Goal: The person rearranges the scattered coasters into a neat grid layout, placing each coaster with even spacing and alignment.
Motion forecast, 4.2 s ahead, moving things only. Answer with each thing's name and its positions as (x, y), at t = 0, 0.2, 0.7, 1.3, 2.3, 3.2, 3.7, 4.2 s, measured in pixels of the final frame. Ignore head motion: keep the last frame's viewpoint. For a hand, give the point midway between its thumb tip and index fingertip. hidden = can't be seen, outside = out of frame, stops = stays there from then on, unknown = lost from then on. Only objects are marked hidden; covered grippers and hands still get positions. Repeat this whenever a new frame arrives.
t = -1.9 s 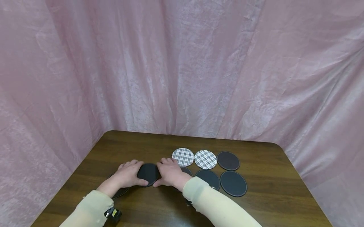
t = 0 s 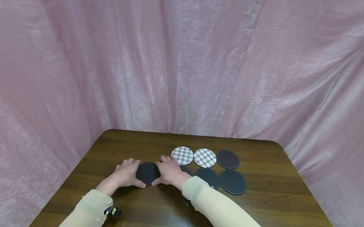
black round coaster: (148, 173) (148, 173) (148, 173) (148, 174) (152, 174) (155, 173) stops
left hand: (142, 174) (143, 174) (143, 174) (144, 174) (146, 174) (150, 174) stops
right hand: (153, 174) (153, 174) (153, 174) (153, 174) (156, 174) (160, 173) stops

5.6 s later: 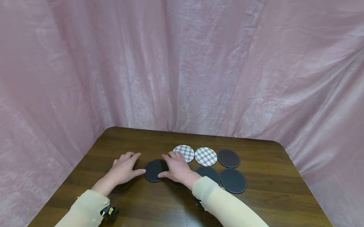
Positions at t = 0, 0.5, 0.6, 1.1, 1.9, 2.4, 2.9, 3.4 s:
left hand: (142, 162) (126, 168) (124, 171) (120, 181) (120, 179) (120, 185) (118, 188) unknown
right hand: (159, 165) (145, 169) (142, 171) (134, 178) (131, 180) (129, 180) (129, 185) unknown

